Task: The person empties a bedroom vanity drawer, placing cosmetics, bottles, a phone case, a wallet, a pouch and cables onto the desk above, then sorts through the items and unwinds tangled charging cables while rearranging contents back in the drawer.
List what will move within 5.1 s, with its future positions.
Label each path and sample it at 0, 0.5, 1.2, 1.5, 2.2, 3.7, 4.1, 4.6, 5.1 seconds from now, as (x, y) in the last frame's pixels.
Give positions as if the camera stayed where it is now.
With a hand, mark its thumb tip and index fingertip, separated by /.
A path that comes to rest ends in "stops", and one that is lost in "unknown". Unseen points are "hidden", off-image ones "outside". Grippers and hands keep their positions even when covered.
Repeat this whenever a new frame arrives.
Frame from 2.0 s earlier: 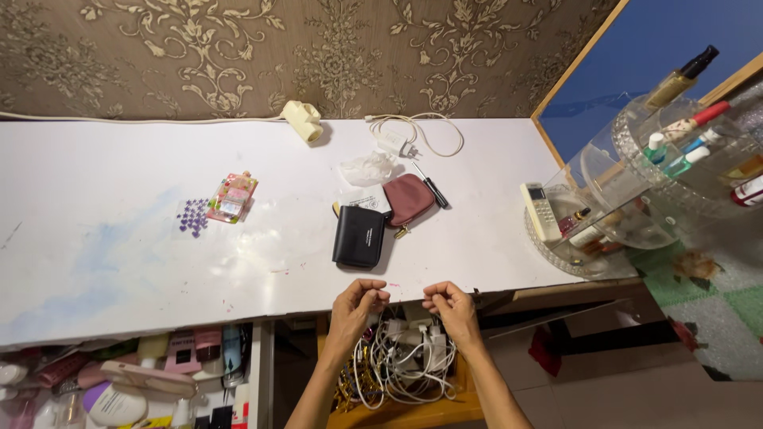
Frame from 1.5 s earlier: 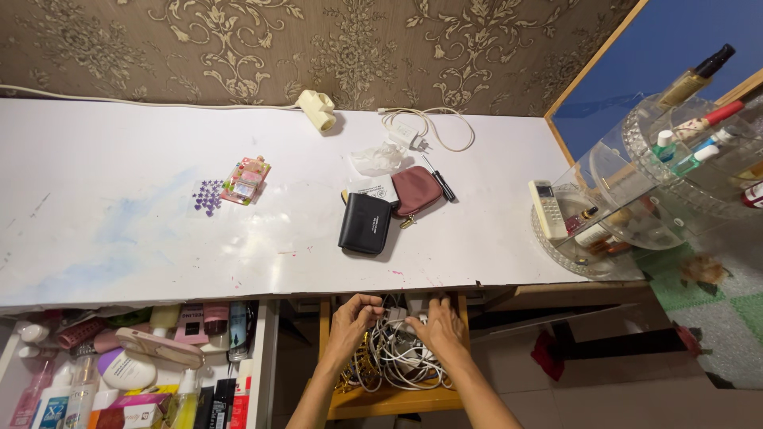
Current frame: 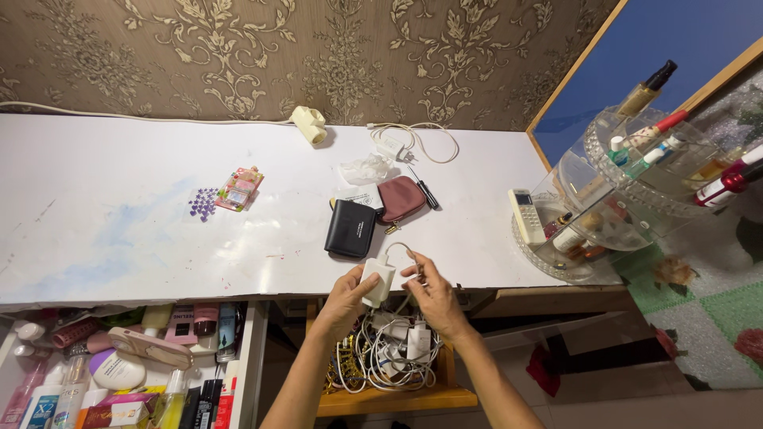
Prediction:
white charger with attached cable: (377, 282) (378, 275) (369, 262) (360, 244) (376, 250) (339, 190) (345, 219) (363, 240) (351, 230)
left hand: (377, 276)/(382, 264) (372, 264)/(380, 263) (370, 257)/(366, 249) (363, 240)/(351, 230) (379, 251)/(382, 241) (357, 193)/(339, 162) (359, 225)/(349, 196) (379, 246)/(367, 221) (372, 240)/(357, 210)
right hand: (410, 280)/(407, 252) (391, 308)/(388, 276) (387, 314)/(376, 300) (388, 309)/(381, 312) (398, 250)/(393, 250) (397, 277)/(396, 286) (412, 235)/(407, 238) (391, 228)/(389, 217) (381, 216)/(381, 202)

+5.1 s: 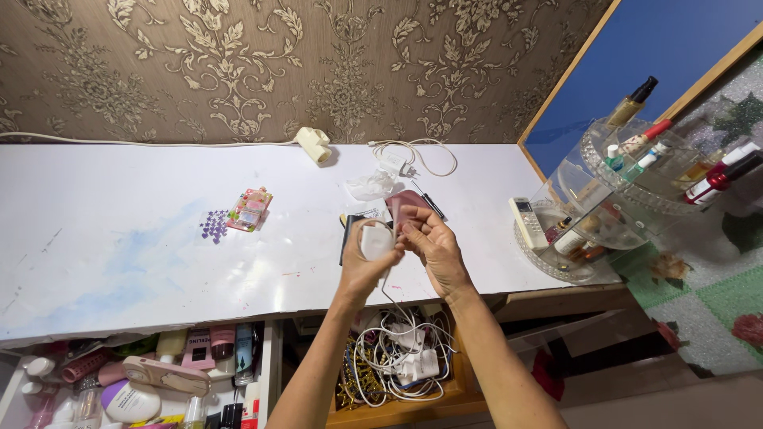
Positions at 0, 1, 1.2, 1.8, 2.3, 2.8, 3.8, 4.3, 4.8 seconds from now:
white charger with attached cable: (377, 243) (346, 211) (356, 193) (379, 173) (432, 170) (456, 174) (458, 180) (453, 186) (453, 186)
left hand: (401, 252)/(383, 224) (373, 213)/(356, 195) (382, 195)/(366, 181) (402, 169)/(388, 156) (450, 171)/(437, 160) (468, 177)/(460, 176) (460, 166)/(427, 163) (432, 191)/(440, 195) (379, 282)/(388, 282)
right hand: (409, 228)/(406, 215) (409, 251)/(400, 235) (387, 283)/(382, 266) (439, 196)/(441, 193) (462, 175)/(471, 172) (474, 172)/(479, 166) (485, 178)/(483, 176) (478, 214)/(476, 212) (440, 295)/(435, 295)

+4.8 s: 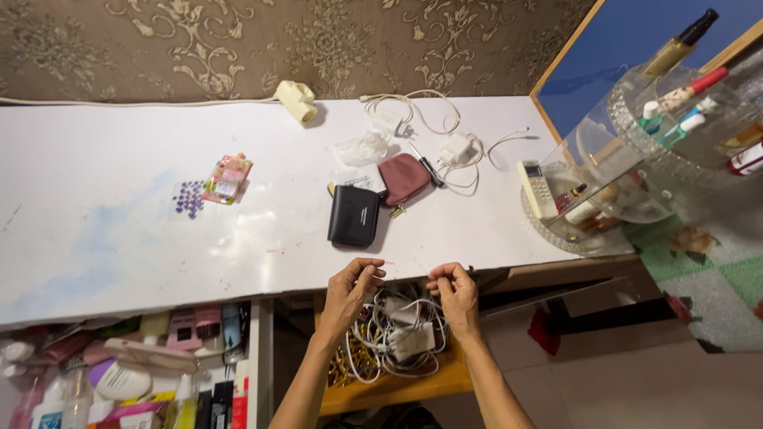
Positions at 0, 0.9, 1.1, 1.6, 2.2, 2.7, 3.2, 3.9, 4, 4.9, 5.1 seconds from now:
white charger brick: (412, 341) (412, 341) (419, 350) (436, 340) (470, 246) (477, 221) (478, 215) stops
left hand: (372, 266)/(382, 264) (388, 308)/(393, 317) (392, 308)/(396, 316) (391, 303)/(396, 309) (411, 259)/(417, 264) (412, 242)/(418, 246) (409, 251)/(415, 255) (389, 318)/(393, 309) (382, 330)/(386, 314) (370, 327)/(373, 318) (369, 325)/(374, 317)
right hand: (439, 275)/(434, 275) (429, 354)/(425, 323) (434, 355)/(427, 333) (438, 333)/(440, 322) (484, 247)/(483, 238) (483, 226)/(491, 223) (481, 226)/(492, 218) (426, 294)/(416, 294) (416, 303)/(408, 302) (401, 323)/(399, 298) (404, 325)/(403, 303)

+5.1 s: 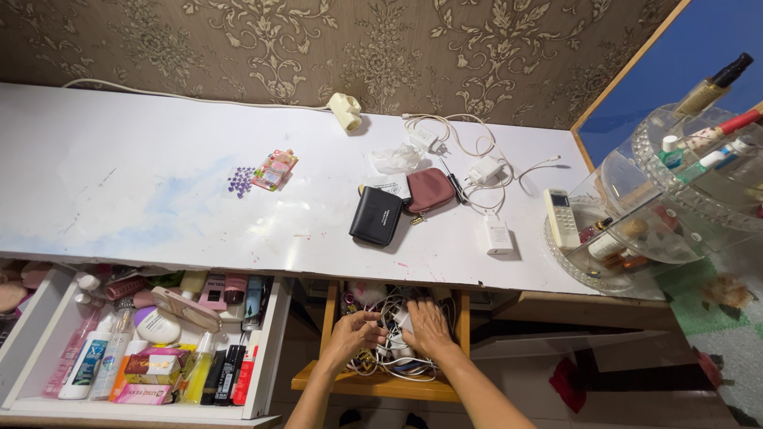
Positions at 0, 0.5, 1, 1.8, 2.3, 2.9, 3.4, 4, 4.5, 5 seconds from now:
pinkish-white charger brick: (404, 321) (421, 299) (471, 261) (487, 255) stops
left hand: (373, 321)/(379, 316) (385, 297)/(392, 295) (409, 277)/(417, 275) (406, 281)/(412, 280) (384, 291)/(391, 288) (366, 296)/(373, 292) (363, 288)/(372, 285) (362, 292)/(371, 290) (358, 295)/(368, 293) (366, 298)/(374, 296)
right hand: (408, 332)/(411, 310) (416, 302)/(427, 277) (463, 265)/(476, 244) (464, 272)/(465, 273) (433, 303)/(443, 300) (425, 292)/(454, 282) (429, 288)/(432, 282) (432, 299)/(433, 296) (434, 303)/(431, 300) (432, 304)/(428, 308)

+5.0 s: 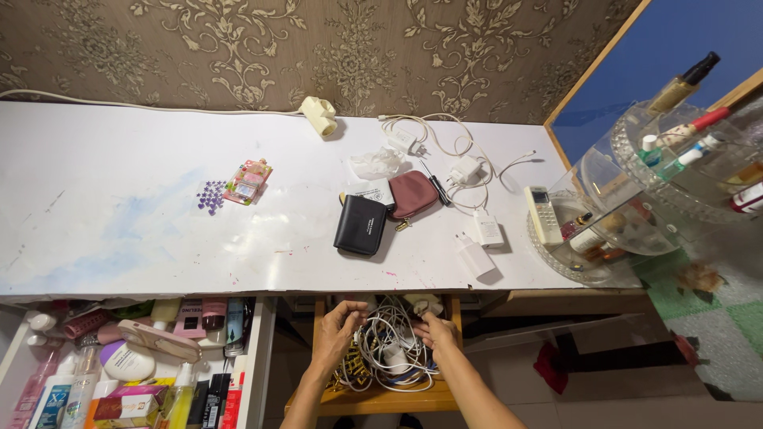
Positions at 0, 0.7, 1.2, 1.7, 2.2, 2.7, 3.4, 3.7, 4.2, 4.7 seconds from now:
cream multi-socket plug adapter: (423, 305) (423, 320) (428, 309) (443, 246) (446, 222) stops
white charging cable: hidden hidden hidden hidden hidden (395, 317) (388, 319) (396, 294) (406, 257) (396, 264)
left hand: (358, 311)/(366, 309) (369, 313)/(378, 309) (376, 306)/(385, 303) (386, 275)/(395, 271) (374, 270)/(382, 265) (362, 288)/(368, 285) (355, 313)/(362, 310) (369, 287)/(373, 281) (377, 241)/(389, 249) (345, 214)/(366, 213)
right hand: (424, 309)/(420, 313) (439, 322)/(440, 330) (452, 308)/(452, 315) (460, 239)/(460, 248) (453, 205)/(457, 218) (420, 278)/(421, 288) (403, 317)/(403, 323) (414, 283)/(412, 283) (429, 263)/(426, 262) (394, 308)/(394, 301)

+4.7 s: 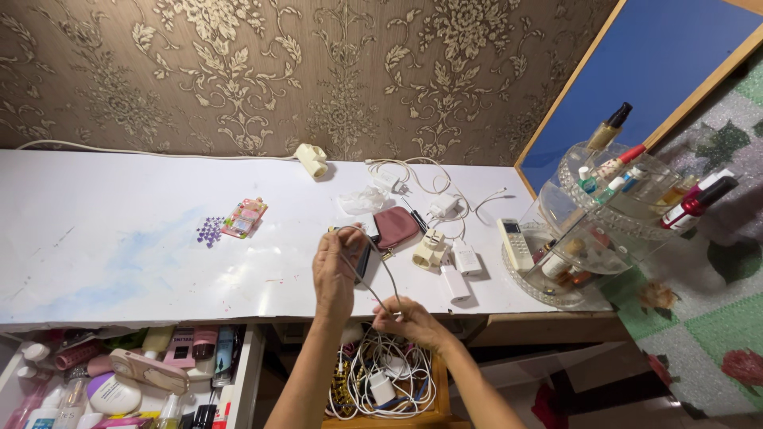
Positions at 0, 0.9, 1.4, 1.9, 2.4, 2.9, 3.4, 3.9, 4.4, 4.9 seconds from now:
white charging cable: (377, 280) (407, 233) (439, 172) (441, 226) stops
white charging cable: hidden hidden hidden hidden (387, 354) (387, 335) (391, 302) (392, 302) (416, 261) (495, 130)
left hand: (331, 235)/(349, 234) (329, 252)/(318, 233) (355, 245)/(349, 227) (350, 281)/(353, 269) (340, 319)/(348, 312) (344, 327)/(353, 319) (365, 314)/(367, 312) (381, 291)/(384, 287) (351, 265)/(355, 253) (354, 263)/(359, 254)
right hand: (377, 326)/(377, 321) (422, 218)/(411, 208) (451, 169)/(450, 163) (441, 247)/(434, 243) (395, 364)/(395, 353) (402, 337)/(398, 333) (410, 298)/(405, 290) (399, 310)/(399, 303) (440, 224)/(435, 231) (495, 133)/(504, 123)

